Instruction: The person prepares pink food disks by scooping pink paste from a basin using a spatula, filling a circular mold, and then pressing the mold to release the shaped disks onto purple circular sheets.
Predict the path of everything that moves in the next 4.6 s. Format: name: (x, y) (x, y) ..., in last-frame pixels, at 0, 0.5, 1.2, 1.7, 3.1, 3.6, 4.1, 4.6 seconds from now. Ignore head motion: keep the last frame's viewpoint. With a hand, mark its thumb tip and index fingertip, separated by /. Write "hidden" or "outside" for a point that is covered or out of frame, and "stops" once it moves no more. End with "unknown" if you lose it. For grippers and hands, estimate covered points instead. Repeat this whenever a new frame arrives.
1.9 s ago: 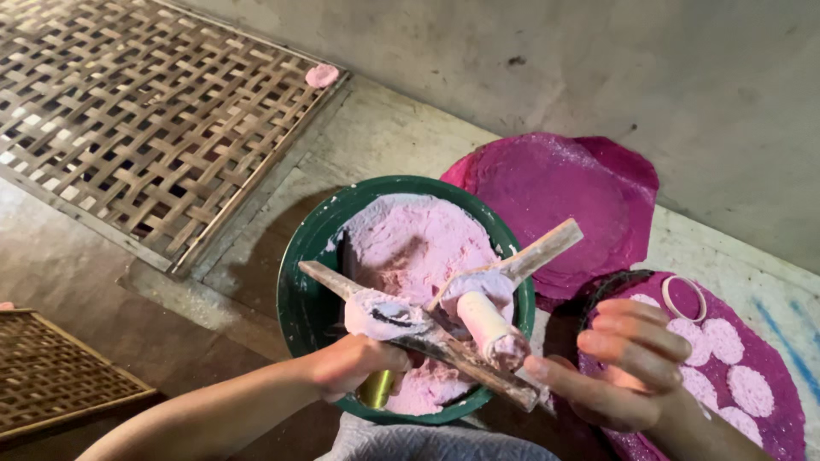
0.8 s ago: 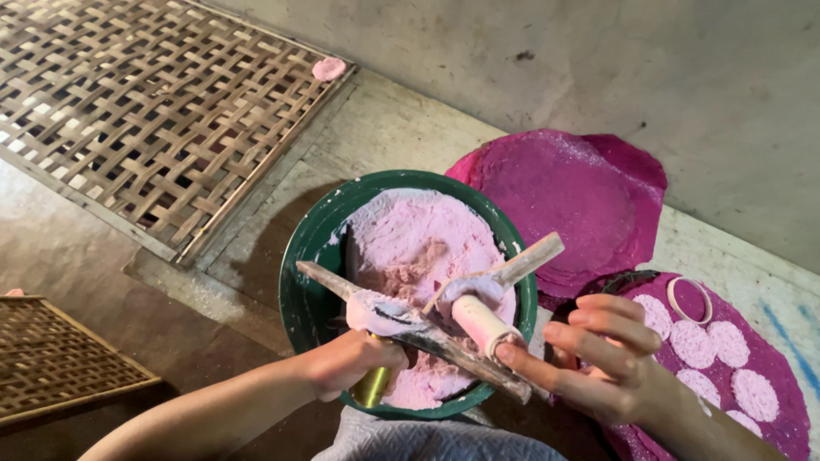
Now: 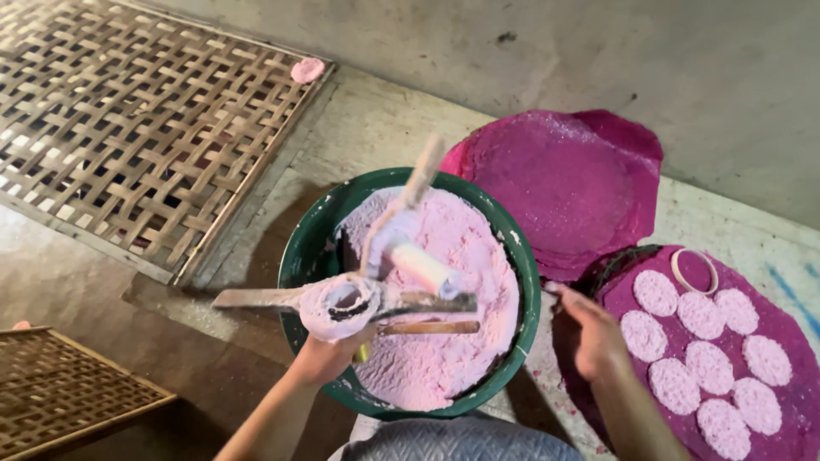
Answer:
hand press with brass barrel and wooden plunger: (352, 297) (379, 280) (327, 249) (293, 273) (397, 275) (365, 281) (365, 278) (323, 253)
wooden spatula: (423, 328) (423, 328) (423, 328) (373, 331) (453, 271) (422, 296) (425, 280) (386, 235)
left hand: (373, 324)/(373, 303) (398, 287)/(388, 258) (333, 243)/(304, 220) (326, 267)/(286, 244) (409, 306)/(389, 236) (384, 291)/(373, 250) (371, 288)/(355, 231) (303, 244)/(307, 209)
right hand: (571, 300)/(562, 289) (556, 320)/(546, 296) (438, 274)/(422, 256) (418, 323)/(419, 311) (504, 271)/(485, 266) (500, 309)/(478, 284) (497, 300)/(485, 286) (444, 273)/(416, 228)

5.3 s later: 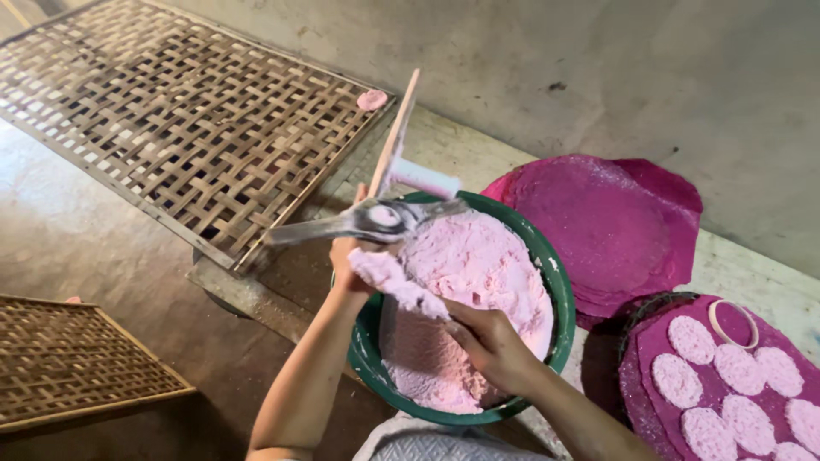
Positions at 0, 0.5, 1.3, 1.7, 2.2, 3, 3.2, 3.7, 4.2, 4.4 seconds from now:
hand press with brass barrel and wooden plunger: (382, 215) (362, 207) outside outside outside outside outside (794, 436) (799, 425) (781, 417)
wooden spatula: (416, 298) (415, 321) (412, 358) stops
purple sheet with pink disks: (737, 403) (737, 403) (737, 403) (737, 403) (725, 400) (801, 406) stops
round basket stacked with purple sheets: (724, 407) (724, 407) (724, 407) (724, 407) (716, 418) (789, 417) stops
left hand: (402, 238)/(378, 203) (387, 241)/(388, 229) (688, 425)/(722, 438) (774, 460)/(814, 428) (614, 348)/(611, 332) (719, 308)/(781, 296) (735, 329)/(757, 319) (661, 321)/(682, 321) (689, 312)/(706, 316) (672, 305)/(692, 312)
right hand: (455, 319)/(448, 297) (501, 337)/(494, 282) outside outside outside outside outside outside outside outside

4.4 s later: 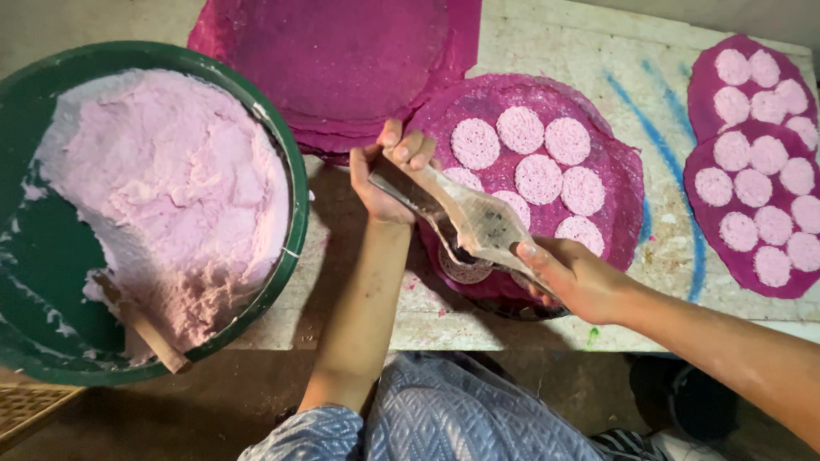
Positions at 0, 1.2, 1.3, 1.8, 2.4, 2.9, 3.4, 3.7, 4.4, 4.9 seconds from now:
hand press with brass barrel and wooden plunger: (477, 230) (427, 90) (390, 69) (352, 87) stops
white ring mold: (465, 259) (465, 259) (452, 257) (440, 269) (371, 275) hidden hidden hidden hidden hidden
purple sheet with pink disks: (532, 190) (532, 190) (532, 190) (532, 190) (532, 190) (523, 215) (598, 219) (779, 259) outside (790, 264)
left hand: (364, 149)/(385, 149) (455, 285)/(414, 223) (466, 295)/(428, 226) (453, 294)/(407, 245) (420, 244)/(400, 214) (433, 220)/(432, 193) (536, 180)/(559, 136) (700, 188)/(727, 158) (738, 177)/(762, 153) (432, 234)/(421, 209)
right hand: (523, 246)/(530, 286) (476, 136)/(453, 139) (429, 110)/(433, 121) (374, 125)/(393, 84) (641, 202)/(651, 188) (601, 186)/(608, 184) (690, 182)/(692, 180) outside outside (515, 145)/(521, 108)

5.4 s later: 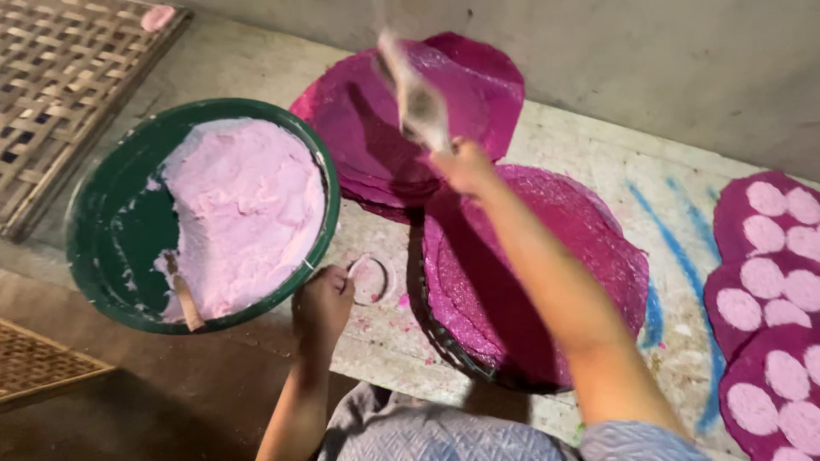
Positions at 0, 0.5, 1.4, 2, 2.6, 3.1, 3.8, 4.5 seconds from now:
hand press with brass barrel and wooden plunger: (420, 113) (537, 191) (464, 221) (457, 215) (475, 203) (489, 204) (572, 228) (619, 255)
white ring mold: (366, 279) (460, 254) (460, 249) (460, 249) (460, 249) (460, 249) (460, 254) (477, 243)
left hand: (356, 281)/(347, 282) (459, 233)/(438, 205) (375, 186)/(397, 192) (366, 173)/(387, 184) (384, 161)/(406, 171) (428, 219)/(437, 215) (448, 268)/(462, 244) (487, 268)/(462, 206)
right hand: (429, 161)/(439, 156) (596, 224)/(558, 260) (501, 220)/(534, 258) (489, 218)/(509, 249) (508, 205)/(526, 226) (525, 214)/(533, 242) (606, 260)/(564, 277) (648, 292)/(599, 295)

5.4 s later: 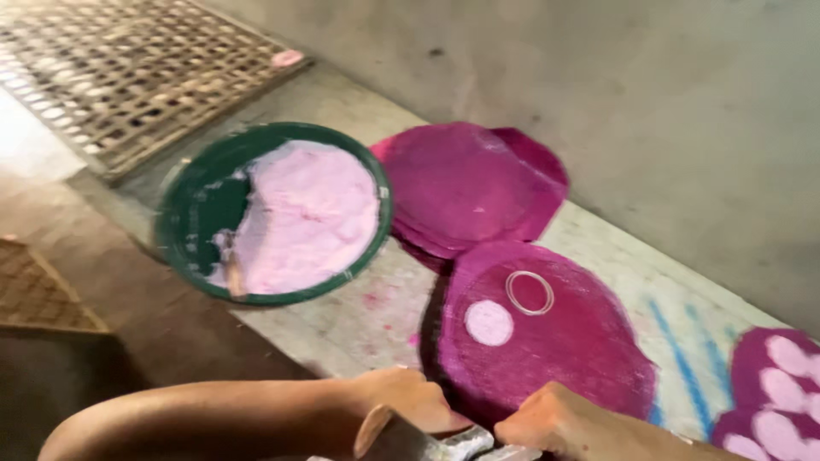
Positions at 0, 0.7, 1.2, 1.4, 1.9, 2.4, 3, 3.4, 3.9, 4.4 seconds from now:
hand press with brass barrel and wooden plunger: (455, 444) (200, 191) (168, 170) (163, 166) (160, 166) (185, 176) (185, 186) (223, 207) (224, 198) (225, 193)
wooden spatula: (232, 269) (232, 269) (238, 222) (250, 157) (254, 234) (280, 189) (257, 201) (260, 199) (270, 210) (260, 194)
left hand: (441, 451)/(459, 437) (213, 211)/(237, 214) (190, 175)/(169, 150) (185, 174)/(164, 148) (186, 168)/(167, 146) (206, 184)/(198, 148) (199, 184)/(215, 182) (238, 220)/(244, 200) (231, 214)/(235, 181) (233, 211)/(243, 191)
right hand: outside/(550, 448) (288, 119)/(275, 80) (244, 208)/(259, 218) (271, 155)/(277, 160) (272, 234)/(270, 230) (300, 191)/(299, 194) (291, 212)/(283, 200) (233, 203)/(233, 199) (234, 208)/(235, 201) (253, 193)/(249, 184)

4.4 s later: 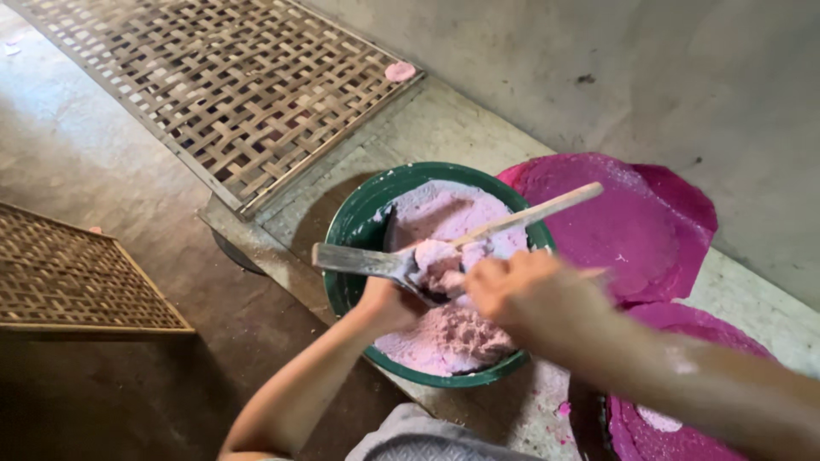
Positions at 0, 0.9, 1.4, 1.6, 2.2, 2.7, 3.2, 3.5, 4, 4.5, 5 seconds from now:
hand press with brass barrel and wooden plunger: (429, 266) (383, 234) (415, 222) (413, 221) (539, 333) outside outside outside outside outside outside
wooden spatula: (480, 277) (460, 223) (476, 249) (448, 267) (423, 302) stops
white ring mold: (702, 365) (702, 365) (702, 365) (702, 365) (702, 365) (702, 365) (702, 365) (702, 365) (702, 365) (682, 412) (801, 432)
round basket stacked with purple sheets: (698, 391) (698, 391) (698, 391) (698, 391) (698, 391) (698, 391) (698, 391) (721, 447) (798, 459) outside outside
left hand: (440, 289)/(448, 265) (405, 236)/(388, 204) (422, 241)/(412, 207) (419, 229)/(400, 186) (511, 378)/(526, 354) outside outside/(808, 439) (674, 345)/(646, 313) (667, 432)/(666, 371) (677, 448)/(685, 436) (734, 335)/(801, 348)
right hand: (504, 293)/(496, 281) (520, 268)/(510, 240) (493, 292)/(486, 271) (470, 302)/(466, 280) (654, 322)/(625, 237) outside outside outside outside outside outside

